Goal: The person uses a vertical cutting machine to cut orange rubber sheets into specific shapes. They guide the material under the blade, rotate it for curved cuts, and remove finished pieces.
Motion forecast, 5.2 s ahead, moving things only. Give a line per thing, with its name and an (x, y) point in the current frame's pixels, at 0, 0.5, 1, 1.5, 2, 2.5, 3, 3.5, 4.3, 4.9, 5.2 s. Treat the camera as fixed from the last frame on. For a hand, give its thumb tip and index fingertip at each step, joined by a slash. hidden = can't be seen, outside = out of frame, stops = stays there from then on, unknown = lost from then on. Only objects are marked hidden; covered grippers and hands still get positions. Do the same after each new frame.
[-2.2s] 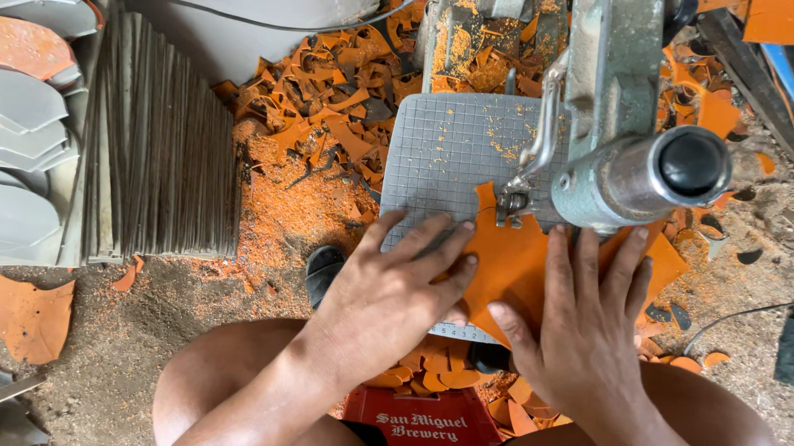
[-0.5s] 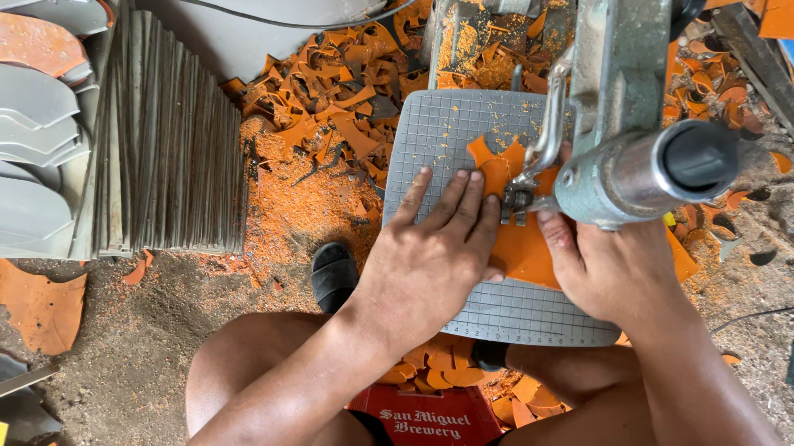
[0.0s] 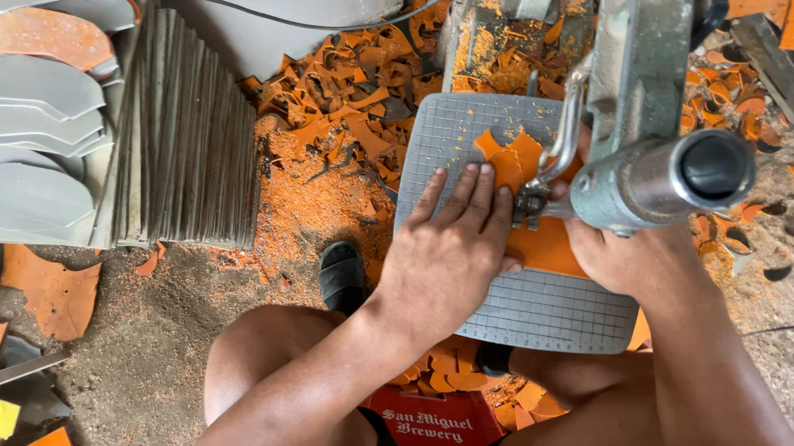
large orange rubber sheet: (546, 238) (538, 189) (535, 166) (517, 162) (518, 150) (509, 139) (505, 134) (486, 126) (449, 161) (441, 148) (439, 143)
left hand: (513, 269)/(500, 191) (520, 262)/(497, 183) (531, 252)/(494, 183) (490, 249)/(485, 190) (439, 220)/(472, 192) (448, 226)/(465, 192) (441, 226)/(458, 193) (468, 223)/(473, 193) (507, 252)/(500, 164) (511, 236)/(517, 161) (512, 231)/(517, 156)
right hand: (570, 193)/(578, 134) (559, 180)/(575, 131) (565, 249)/(589, 208) (569, 232)/(588, 214) (571, 202)/(585, 176) (565, 190)/(579, 165) (558, 155)/(577, 128) (560, 127)/(580, 101) (547, 273)/(550, 246) (546, 252)/(546, 227) (547, 242)/(549, 220)

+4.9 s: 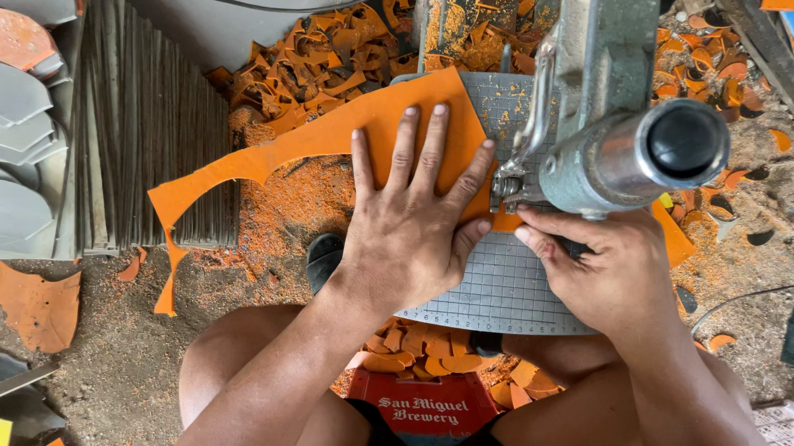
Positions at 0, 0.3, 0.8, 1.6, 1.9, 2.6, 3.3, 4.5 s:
large orange rubber sheet: (409, 134) (407, 129) (412, 119) (412, 115) (393, 119) (424, 165) (476, 299) (544, 226)
curved orange rubber cutout: hidden hidden hidden (452, 176) (450, 184) (542, 210) stops
left hand: (488, 222)/(489, 143) (488, 217)/(490, 138) (492, 202)/(491, 130) (372, 116)/(331, 62) (334, 96)/(328, 66) (360, 196)/(353, 138) (417, 341)/(410, 294) (466, 278)/(462, 215)
right hand: (525, 236)/(523, 211) (526, 227)/(526, 204) (527, 211)/(542, 193) (441, 271)/(463, 236) (429, 286)/(456, 223) (444, 334)/(439, 260) (561, 300)/(536, 232) (521, 243)/(543, 162)

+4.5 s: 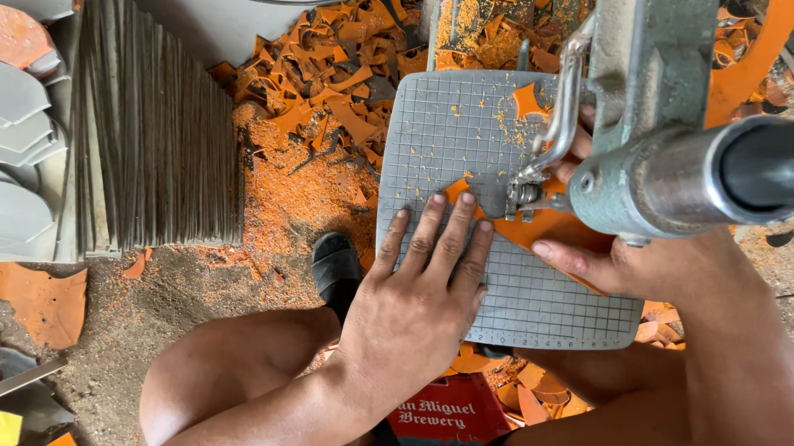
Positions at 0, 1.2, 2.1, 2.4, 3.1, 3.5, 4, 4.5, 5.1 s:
large orange rubber sheet: (564, 238) (572, 248) (559, 262) (555, 268) (505, 269) (506, 261) (512, 252) (515, 244) (511, 222)
small orange rubber strip: hidden (487, 152) (523, 129) (545, 129) hidden hidden hidden hidden hidden
left hand: (480, 292)/(476, 225) (474, 232)/(488, 175) (497, 190)/(511, 131) (483, 199)/(495, 133) (525, 407)/(460, 293) (515, 336)/(460, 250) (528, 309)/(473, 211) (552, 292)/(474, 173) (550, 274)/(488, 139)
right hand: (538, 253)/(564, 168) (546, 274)/(572, 205) (516, 314)/(584, 208) (582, 324)/(592, 222) (595, 326)/(575, 291) (564, 318)/(562, 285) (573, 300)/(568, 269) (571, 282)/(569, 250) (564, 264)/(569, 232)

